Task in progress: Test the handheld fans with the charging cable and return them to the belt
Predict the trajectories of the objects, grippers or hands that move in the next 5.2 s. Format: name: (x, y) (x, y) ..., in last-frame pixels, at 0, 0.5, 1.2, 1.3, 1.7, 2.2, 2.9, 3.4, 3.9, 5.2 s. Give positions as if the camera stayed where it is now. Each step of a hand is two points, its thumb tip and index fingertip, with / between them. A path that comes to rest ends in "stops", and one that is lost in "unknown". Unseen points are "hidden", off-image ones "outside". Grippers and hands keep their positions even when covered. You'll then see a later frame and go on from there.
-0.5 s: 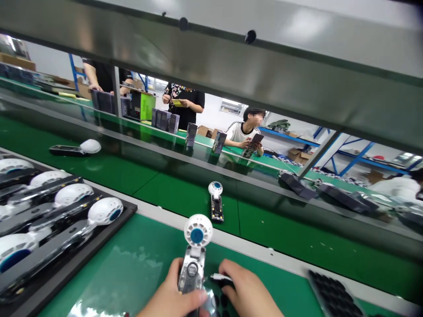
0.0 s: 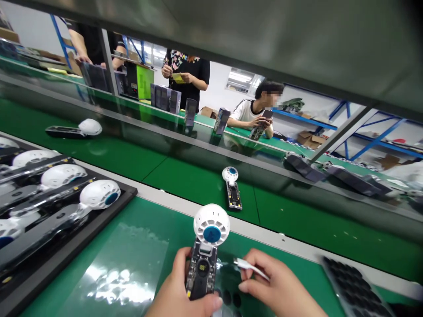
handheld fan with white head and clear black handle: (206, 254) (211, 263) (212, 261) (212, 261) (211, 262) (209, 263) (203, 268) (205, 268) (206, 268) (204, 175)
handheld fan with white head and clear black handle: (75, 130) (75, 130) (75, 130) (75, 130) (75, 130) (75, 130) (75, 130) (75, 130) (75, 130) (172, 154)
white charging cable: (250, 267) (226, 256) (218, 277) (218, 277) (216, 285) (217, 288) (239, 277) (230, 286) (222, 294) hidden
left hand: (213, 293)/(197, 255) (213, 315)/(197, 252) (217, 316)/(202, 253) (218, 315)/(201, 253) (222, 314)/(199, 253) (219, 306)/(197, 252) (206, 266)/(205, 257) (205, 268)/(206, 278) (201, 267)/(202, 254) (186, 155)/(184, 150)
right hand: (247, 290)/(246, 282) (220, 260)/(229, 261) (220, 286)/(225, 284) (220, 286)/(225, 287) (221, 284)/(229, 297) (222, 285)/(225, 294) (238, 284)/(230, 304) unknown

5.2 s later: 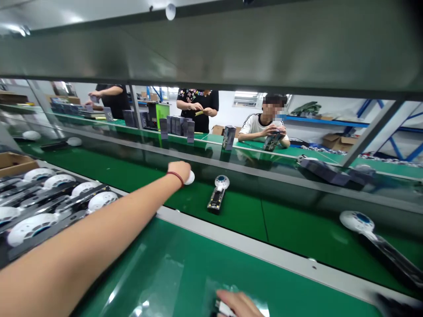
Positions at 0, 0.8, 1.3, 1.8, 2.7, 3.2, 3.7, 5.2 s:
handheld fan with white head and clear black handle: (186, 177) (199, 216) (221, 283) (233, 295) (227, 291) (228, 291) (226, 291) (216, 297)
white charging cable: hidden hidden (254, 304) (254, 284) (233, 316) outside outside (234, 310)
left hand: (200, 176)/(198, 172) (205, 204)/(206, 224) (228, 316)/(216, 264) outside/(228, 273) outside/(224, 269) outside/(226, 270) outside/(230, 275) (213, 280)/(221, 264)

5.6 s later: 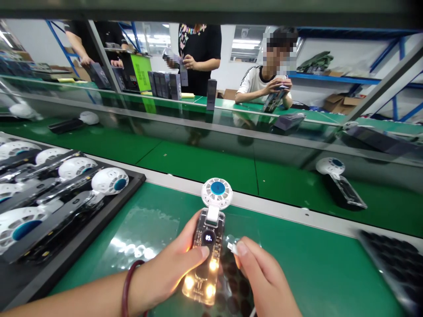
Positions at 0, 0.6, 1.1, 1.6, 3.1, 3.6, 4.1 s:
handheld fan with white head and clear black handle: (209, 240) (208, 240) (207, 244) (210, 245) (230, 250) (227, 249) (223, 249)
white charging cable: (233, 248) (232, 248) (226, 253) (227, 255) (289, 265) stops
left hand: (213, 247)/(210, 214) (209, 248)/(205, 215) (202, 230)/(209, 217) (199, 234)/(204, 217) (211, 263)/(223, 232) unknown
right hand: (235, 243)/(244, 267) (235, 242)/(240, 270) (229, 251)/(230, 279) (228, 251)/(230, 277) unknown

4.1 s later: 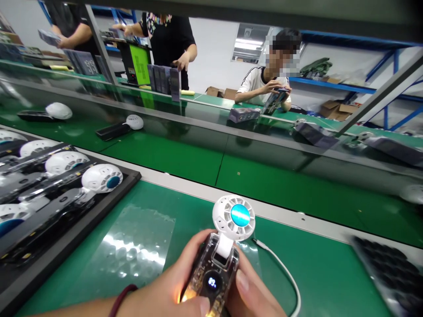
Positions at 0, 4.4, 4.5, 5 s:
handheld fan with white head and clear black handle: (221, 255) (343, 164) stops
handheld fan with white head and clear black handle: (120, 129) (202, 192) (203, 240) (206, 251)
white charging cable: (276, 260) hidden (255, 257) (244, 275)
left hand: (213, 294)/(221, 235) (194, 195)/(208, 202) (198, 245)/(212, 228) (206, 237)/(214, 248)

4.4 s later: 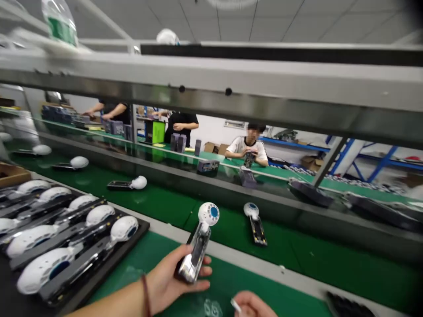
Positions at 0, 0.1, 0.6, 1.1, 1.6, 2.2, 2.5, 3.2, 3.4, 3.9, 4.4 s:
handheld fan with white head and clear black handle: (200, 242) (199, 274) (201, 287) (205, 295) (207, 296) (206, 296) (206, 296) (206, 299) (199, 295) (195, 289) (198, 288)
white charging cable: hidden (236, 303) outside (241, 311) (223, 292) (220, 299) (219, 304) (235, 293) (235, 286) (212, 301) (212, 302)
left hand: (194, 245)/(203, 253) (196, 286)/(205, 275) (201, 283)/(206, 295) (198, 283)/(209, 304) (200, 289)/(209, 290) (200, 288)/(211, 293) (199, 288)/(209, 289) (201, 288)/(211, 290) (194, 282)/(212, 316) (198, 284)/(203, 297) (198, 283)/(204, 280)

